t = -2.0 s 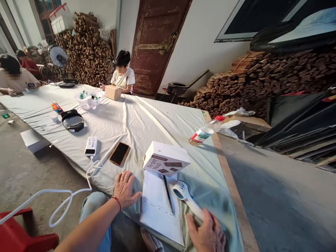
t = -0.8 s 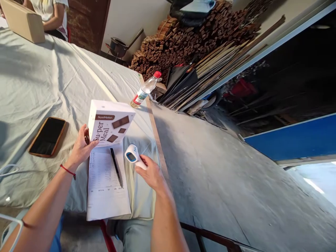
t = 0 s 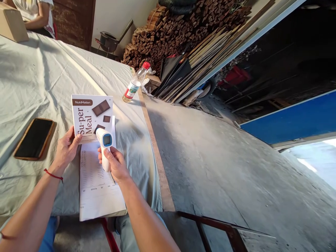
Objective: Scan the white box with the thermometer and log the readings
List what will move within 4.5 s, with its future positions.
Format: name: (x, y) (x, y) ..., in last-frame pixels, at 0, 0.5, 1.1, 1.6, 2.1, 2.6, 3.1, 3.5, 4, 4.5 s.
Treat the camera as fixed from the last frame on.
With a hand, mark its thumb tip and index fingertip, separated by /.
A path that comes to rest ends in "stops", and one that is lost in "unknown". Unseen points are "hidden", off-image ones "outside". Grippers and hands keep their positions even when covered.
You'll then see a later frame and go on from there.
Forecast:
white Super Meal box: (92, 117) (94, 116) (101, 117) (104, 117) (104, 125) (102, 128) stops
white and blue infrared thermometer: (104, 146) (106, 146) (119, 148) (131, 147) (132, 159) stops
black pen: (108, 163) (108, 163) (108, 163) (108, 163) (108, 157) (126, 173) (111, 175) stops
left hand: (82, 134)/(83, 128) (85, 135)/(85, 127) (90, 134)/(84, 121) (91, 132)/(85, 122) (85, 141)/(85, 132) (83, 165)/(82, 158) (84, 172)/(85, 159) stops
right hand: (104, 148)/(99, 152) (106, 148)/(99, 151) (114, 152)/(112, 154) (129, 157)/(131, 149) (111, 168)/(115, 165) (105, 173)/(106, 172) (89, 172)/(91, 172) (89, 172)/(91, 173) (90, 172)/(92, 173) (92, 171)/(93, 173)

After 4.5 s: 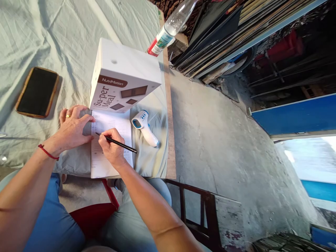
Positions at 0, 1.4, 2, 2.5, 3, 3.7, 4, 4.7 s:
white Super Meal box: (123, 79) (123, 79) (123, 79) (123, 79) (123, 79) (123, 79) (122, 76) (120, 65)
white and blue infrared thermometer: (144, 127) (144, 127) (144, 127) (144, 127) (144, 127) (144, 127) (144, 127) (147, 116)
black pen: (117, 143) (116, 142) (115, 142) (118, 141) (117, 142) (106, 137) stops
left hand: (91, 136)/(92, 124) (91, 135)/(91, 123) (89, 135)/(90, 124) (90, 136)/(91, 124) (91, 136)/(91, 124) (91, 114)/(84, 86) unknown
right hand: (101, 135)/(102, 138) (100, 136)/(101, 138) (100, 136)/(100, 138) (103, 135)/(103, 137) (102, 136)/(102, 138) (116, 143)/(117, 146) (117, 144)/(117, 140) (137, 120)/(135, 123)

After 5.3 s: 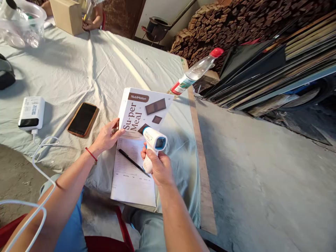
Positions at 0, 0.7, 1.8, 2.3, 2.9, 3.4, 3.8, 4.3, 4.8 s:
white Super Meal box: (144, 113) (147, 112) (147, 105) (145, 115) stops
white and blue infrared thermometer: (153, 146) (153, 144) (170, 150) (170, 156) stops
black pen: (133, 162) (133, 162) (133, 162) (131, 161) (149, 162) (140, 164) stops
left hand: (128, 130)/(127, 122) (129, 131)/(128, 120) (125, 126)/(122, 113) (119, 132)/(117, 125) (116, 155)/(119, 145) stops
right hand: (146, 149)/(144, 147) (145, 148)/(144, 150) (166, 158)/(171, 150) (141, 170)/(142, 172) (133, 158)/(131, 155) (123, 156)/(124, 158) stops

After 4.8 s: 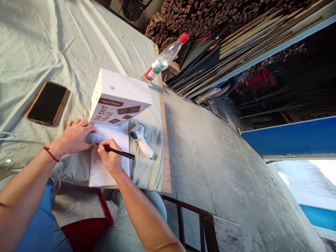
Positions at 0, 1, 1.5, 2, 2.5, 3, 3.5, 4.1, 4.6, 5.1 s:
white Super Meal box: (118, 99) (118, 99) (118, 99) (117, 96) (116, 92) (116, 88) (115, 90) (117, 91) (113, 95) (118, 96)
white and blue infrared thermometer: (141, 140) (141, 140) (141, 140) (141, 140) (138, 125) (132, 123) (129, 123) (129, 124) (138, 132) (143, 141)
black pen: (116, 151) (118, 152) (123, 150) (107, 149) (108, 154) stops
right hand: (100, 145)/(101, 147) (102, 144)/(102, 147) (108, 146)/(108, 145) (122, 151)/(117, 145) (135, 135)/(133, 131) (130, 127)/(121, 131) (129, 128)/(120, 133) (128, 131)/(121, 129) (136, 143)/(139, 131) (118, 157)/(117, 157)

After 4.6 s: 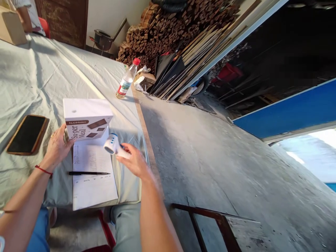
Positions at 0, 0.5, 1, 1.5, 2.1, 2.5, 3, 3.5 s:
white and blue infrared thermometer: (116, 147) (125, 153) stops
black pen: (89, 173) (88, 174) (102, 164) (92, 171) (94, 171) (94, 171) (97, 170) (98, 169)
left hand: (75, 139)/(70, 129) (72, 151)/(70, 150) (75, 168)/(77, 158) stops
right hand: (115, 157)/(118, 145) (102, 174)/(101, 174) (88, 165)/(89, 164) (80, 168)/(80, 169) (80, 168)/(82, 169) stops

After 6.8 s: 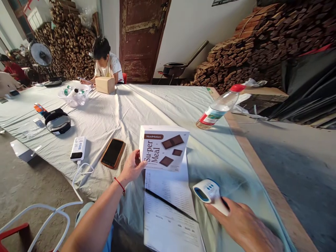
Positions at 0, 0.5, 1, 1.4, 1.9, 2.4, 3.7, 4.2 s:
white and blue infrared thermometer: (212, 196) (211, 193) (210, 190) (210, 187) (208, 184) (200, 183) hidden hidden

